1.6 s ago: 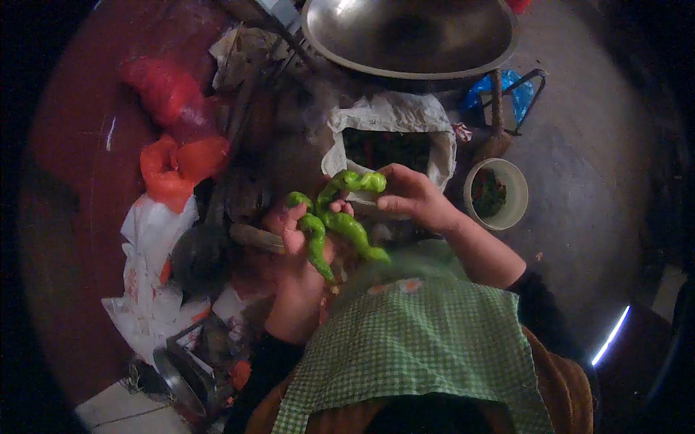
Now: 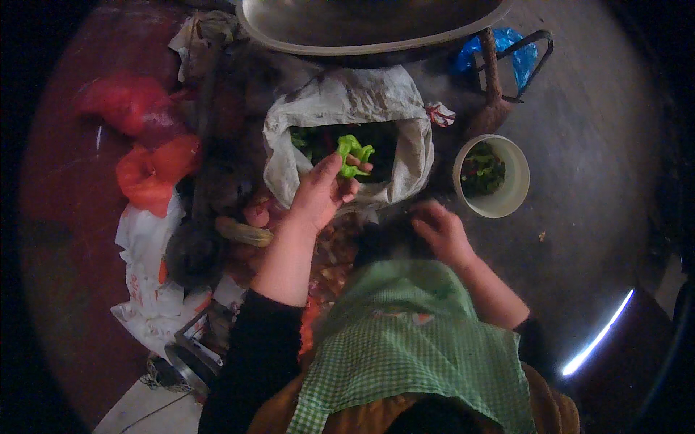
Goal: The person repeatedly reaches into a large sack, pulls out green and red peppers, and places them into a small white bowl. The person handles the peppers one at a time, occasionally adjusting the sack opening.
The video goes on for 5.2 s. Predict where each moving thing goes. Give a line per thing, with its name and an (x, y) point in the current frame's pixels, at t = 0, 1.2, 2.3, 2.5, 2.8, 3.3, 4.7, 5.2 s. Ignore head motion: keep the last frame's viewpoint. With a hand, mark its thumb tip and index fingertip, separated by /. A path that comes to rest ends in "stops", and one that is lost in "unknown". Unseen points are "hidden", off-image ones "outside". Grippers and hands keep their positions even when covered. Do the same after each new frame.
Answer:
bunch of curled green peppers: (353, 156) (318, 218) (318, 210) (317, 211) (316, 216) (304, 230) (301, 225) (383, 207)
left hand: (341, 156)/(358, 159) (319, 229)/(314, 212) (305, 208)/(319, 203) (300, 210)/(315, 207) (304, 214)/(315, 210) (298, 231)/(306, 216) (300, 226)/(299, 191) (385, 212)/(387, 185)
right hand: (415, 227)/(414, 213) (385, 159)/(381, 150) (350, 236)/(353, 226) (345, 237)/(349, 239) (348, 244)/(357, 243) (370, 152)/(367, 145) (353, 272)/(380, 263) (418, 279)/(418, 266)

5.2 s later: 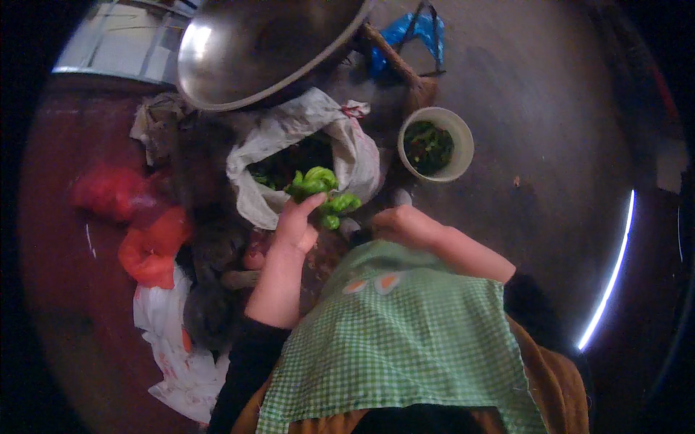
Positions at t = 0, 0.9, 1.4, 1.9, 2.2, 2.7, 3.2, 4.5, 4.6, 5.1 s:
white woven sack of peppers: (304, 157) (304, 157) (302, 156) (294, 148) (297, 151) (289, 148) stops
bunch of long green peppers: hidden hidden hidden hidden hidden hidden hidden (263, 210) (270, 213) (281, 210)
left hand: (323, 195)/(322, 178) (318, 208)/(311, 206) (296, 169)/(273, 157) (254, 124)/(249, 118) (281, 149)/(278, 144) (299, 178)/(293, 171) (313, 168)/(305, 169) (246, 241)/(256, 216) (253, 242)/(263, 219) (257, 250)/(267, 226)
right hand: (377, 241)/(374, 231) (328, 179)/(318, 166) (308, 89)/(314, 81) (312, 128)/(296, 104) (317, 136)/(303, 127) (335, 185)/(325, 180) (323, 187)/(322, 165) (245, 218)/(241, 217) (256, 217)/(252, 217) (295, 210)/(290, 207)

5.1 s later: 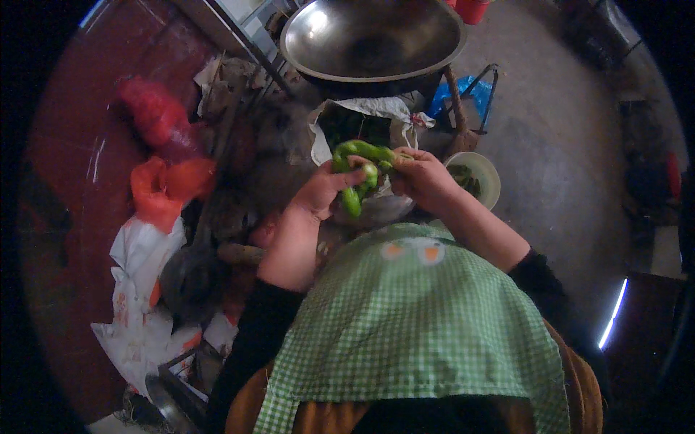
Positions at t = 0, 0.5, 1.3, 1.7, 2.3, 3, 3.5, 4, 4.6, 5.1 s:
bunch of long green peppers: (359, 170) (324, 141) (394, 138) (470, 177) hidden hidden hidden hidden hidden hidden
small bunch of green peppers: hidden hidden hidden hidden hidden (360, 154) (356, 210) (364, 216) (332, 207) (363, 179)
left hand: (361, 169)/(369, 160) (299, 121)/(332, 106) (390, 128)/(406, 131) (357, 155)/(357, 153) (380, 154)/(377, 153) (350, 185)/(346, 177) (353, 193)/(360, 202) (369, 216)/(363, 222) (340, 212)/(330, 195) (354, 168)/(360, 169)
right hand: (393, 158)/(386, 158) (393, 168)/(389, 157) (406, 159)/(406, 131) (485, 182)/(488, 182) (443, 219)/(441, 216) (379, 141)/(370, 146) (374, 201)/(373, 197) (383, 217)/(386, 215) (365, 172)/(366, 168) (375, 201)/(359, 187)

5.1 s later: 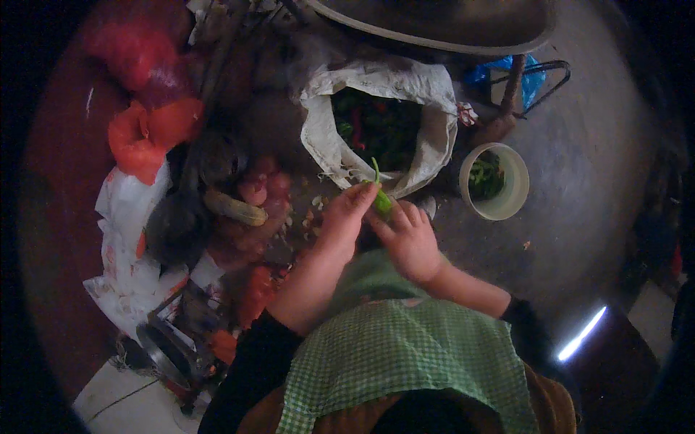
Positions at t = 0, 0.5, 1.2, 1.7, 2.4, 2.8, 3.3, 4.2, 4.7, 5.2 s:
small bunch of green peppers: (380, 202) (393, 195) (493, 215) hidden hidden hidden hidden hidden hidden hidden
bunch of wrinkled green peppers: hidden hidden hidden hidden (356, 137) (373, 200) (333, 209) (370, 202) (347, 189) (374, 198)
left hand: (371, 190)/(379, 185) (398, 213)/(401, 202) (490, 237)/(496, 224) (396, 146)/(393, 134) (367, 151)/(359, 132) (369, 196)/(389, 172) (364, 214)/(343, 152) (397, 219)/(391, 182) (289, 146)/(341, 170) (328, 178)/(360, 154)
right hand: (389, 232)/(373, 211) (413, 227)/(415, 213) (445, 237)/(445, 227) (429, 237)/(426, 222) (430, 231)/(426, 218) (420, 186)/(405, 180) (394, 243)/(405, 207) (466, 177)/(451, 188) (390, 271)/(383, 231) (417, 236)/(418, 240)

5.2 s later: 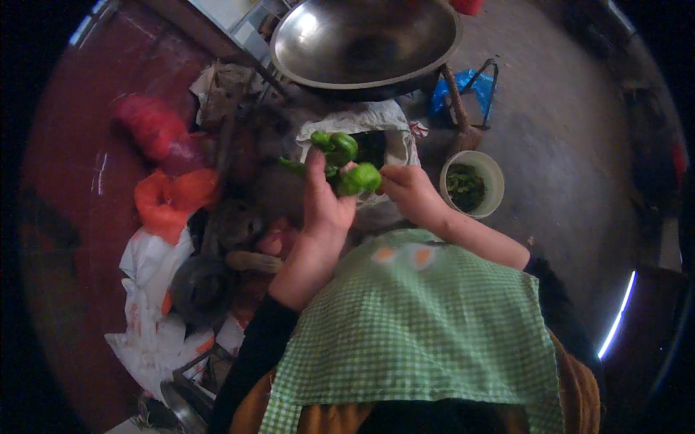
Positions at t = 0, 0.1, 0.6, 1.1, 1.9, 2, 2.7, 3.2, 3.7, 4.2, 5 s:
bunch of wrinkled green peppers: (342, 163) (353, 161) (468, 166) hidden hidden hidden hidden hidden hidden hidden hidden
long zigzag green pepper: hidden hidden hidden hidden (368, 184) (367, 180) (358, 149) (376, 160) (458, 156) hidden hidden
left hand: (314, 151)/(330, 142) (325, 150)/(336, 142) (453, 151)/(449, 159) (366, 178)/(359, 176) (365, 192)/(359, 181) (364, 187)/(357, 176) (355, 174)/(361, 171) (369, 184)/(377, 184) (450, 165)/(451, 168) (358, 175)/(355, 173) (358, 171)/(357, 167)
right hand: (376, 182)/(381, 190) (384, 191)/(387, 192) (421, 256)/(418, 246) (428, 272)/(427, 267) (415, 268)/(415, 263) (415, 259)/(415, 253) (369, 192)/(368, 196) (393, 214)/(394, 206) (415, 249)/(412, 229) (428, 268)/(425, 259) (421, 262)/(418, 255)

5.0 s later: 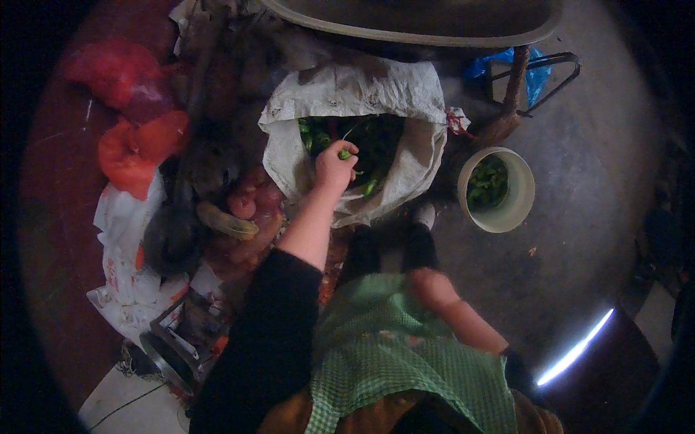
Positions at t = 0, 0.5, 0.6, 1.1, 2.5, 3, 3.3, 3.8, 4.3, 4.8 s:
pair of slim light green peppers: (350, 163) (387, 211) (389, 222) (406, 230) hidden hidden hidden hidden hidden hidden
curved green pepper: hidden hidden hidden hidden (368, 169) (379, 221) (377, 239) (408, 259) (499, 203) hidden
left hand: (357, 159)/(357, 153) (354, 242)/(359, 229) (361, 246)/(376, 216) (387, 246)/(399, 221) (350, 182)/(346, 172) (347, 241)/(359, 223) (362, 234)/(372, 220) (412, 267)/(408, 253) (482, 191)/(473, 173) (331, 145)/(321, 117)
right hand: (413, 288)/(411, 276) (407, 214)/(387, 190) (418, 212)/(391, 188) (402, 255)/(390, 253) (427, 264)/(421, 254) (412, 201)/(389, 206) (389, 232)/(395, 227) (429, 244)/(420, 257) (422, 265)/(430, 249) (423, 283)/(427, 273)

